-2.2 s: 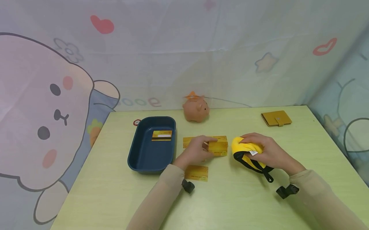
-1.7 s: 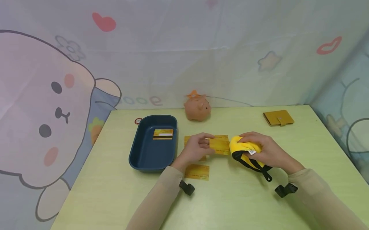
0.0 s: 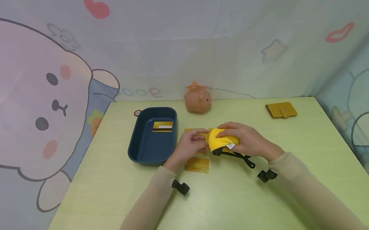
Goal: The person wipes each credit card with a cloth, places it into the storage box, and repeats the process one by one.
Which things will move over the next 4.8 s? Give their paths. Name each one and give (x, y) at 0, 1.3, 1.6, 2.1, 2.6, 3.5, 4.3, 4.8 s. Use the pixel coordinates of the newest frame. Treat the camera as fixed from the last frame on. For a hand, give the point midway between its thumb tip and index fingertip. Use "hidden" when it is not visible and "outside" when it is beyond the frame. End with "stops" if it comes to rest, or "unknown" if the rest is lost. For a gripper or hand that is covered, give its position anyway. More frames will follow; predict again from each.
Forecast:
yellow cloth with black trim: (223, 142) (223, 143) (225, 144) (230, 144) (232, 145) (236, 145) (241, 142) (243, 141)
gold credit card: (207, 139) (209, 141) (211, 142) (214, 143) (214, 143) (213, 141) (214, 136) (214, 135)
right hand: (219, 140) (220, 142) (223, 142) (227, 143) (228, 143) (232, 143) (237, 140) (239, 139)

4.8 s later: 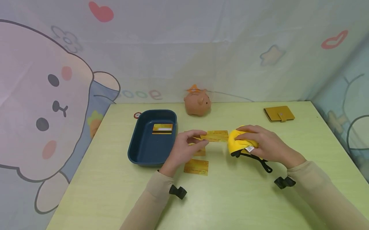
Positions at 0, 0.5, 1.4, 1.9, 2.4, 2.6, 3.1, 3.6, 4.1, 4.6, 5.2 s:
yellow cloth with black trim: (242, 143) (242, 143) (240, 137) (232, 136) (221, 136) (219, 136) (218, 138) (216, 139) (218, 141) (224, 142) (228, 141)
gold credit card: (214, 137) (214, 139) (212, 137) (211, 138) (204, 137) hidden hidden hidden hidden (207, 141) (208, 140)
right hand: (238, 141) (238, 141) (238, 136) (229, 136) (217, 138) (216, 138) (214, 139) (213, 141) (215, 143) (220, 143) (225, 141)

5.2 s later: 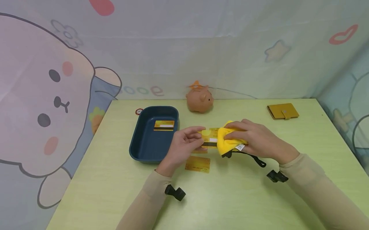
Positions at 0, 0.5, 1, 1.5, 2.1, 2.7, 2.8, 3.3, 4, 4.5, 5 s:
yellow cloth with black trim: (230, 139) (232, 139) (235, 139) (239, 138) (242, 139) (243, 140) (244, 140) (243, 140) (243, 140) (246, 140) (246, 140)
gold credit card: (210, 137) (208, 137) (202, 132) (183, 122) (164, 118) (162, 121) (164, 122) (166, 124) stops
left hand: (202, 134) (198, 133) (190, 129) (172, 120) (155, 116) (156, 118) (157, 119) (159, 123) (160, 123) (162, 120) (175, 114)
right hand: (227, 139) (229, 140) (232, 139) (235, 140) (239, 139) (239, 140) (239, 141) (239, 141) (239, 141) (243, 140) (243, 140)

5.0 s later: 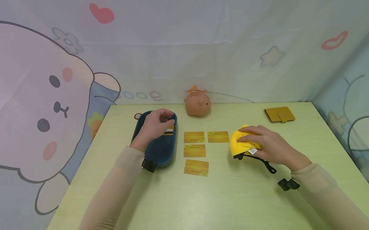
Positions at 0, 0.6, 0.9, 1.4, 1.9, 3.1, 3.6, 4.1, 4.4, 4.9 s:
left hand: (173, 118) (206, 133) (213, 141) (211, 136) (210, 134) (211, 135) (212, 136) (211, 133) (211, 130) (208, 131)

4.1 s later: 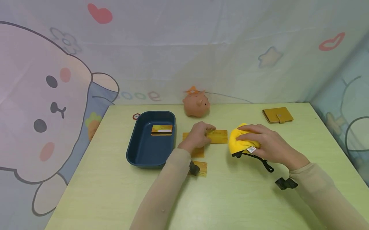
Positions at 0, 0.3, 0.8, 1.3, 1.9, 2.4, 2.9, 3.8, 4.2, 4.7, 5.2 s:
yellow cloth with black trim: (242, 141) (241, 141) (237, 141) (232, 140) (217, 140) (215, 141) (216, 143) (226, 142) (227, 142) (230, 142) (234, 141)
gold credit card: (217, 136) (218, 135) (215, 137) (211, 138) (201, 138) (201, 139) (202, 140) (206, 140) stops
left hand: (209, 133) (210, 130) (207, 131) (202, 133) (203, 137) (202, 135) (201, 137) (198, 135) (196, 135) stops
right hand: (240, 141) (239, 142) (235, 141) (230, 140) (213, 142) (211, 144) (214, 144) (223, 143) (223, 143) (228, 143) (231, 142)

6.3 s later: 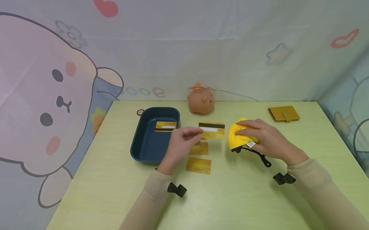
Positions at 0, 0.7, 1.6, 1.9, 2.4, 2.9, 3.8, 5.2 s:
yellow cloth with black trim: (242, 135) (227, 133) (216, 136) (219, 136) (221, 137) (225, 137) (241, 138) (245, 141)
gold credit card: (212, 131) (208, 133) (205, 135) (204, 135) (204, 136) (203, 136) (170, 124) (162, 136)
left hand: (200, 132) (201, 131) (202, 132) (201, 132) (199, 132) (195, 132) (162, 121) (156, 131)
right hand: (239, 136) (222, 135) (212, 140) (215, 139) (218, 139) (221, 139) (236, 140) (242, 142)

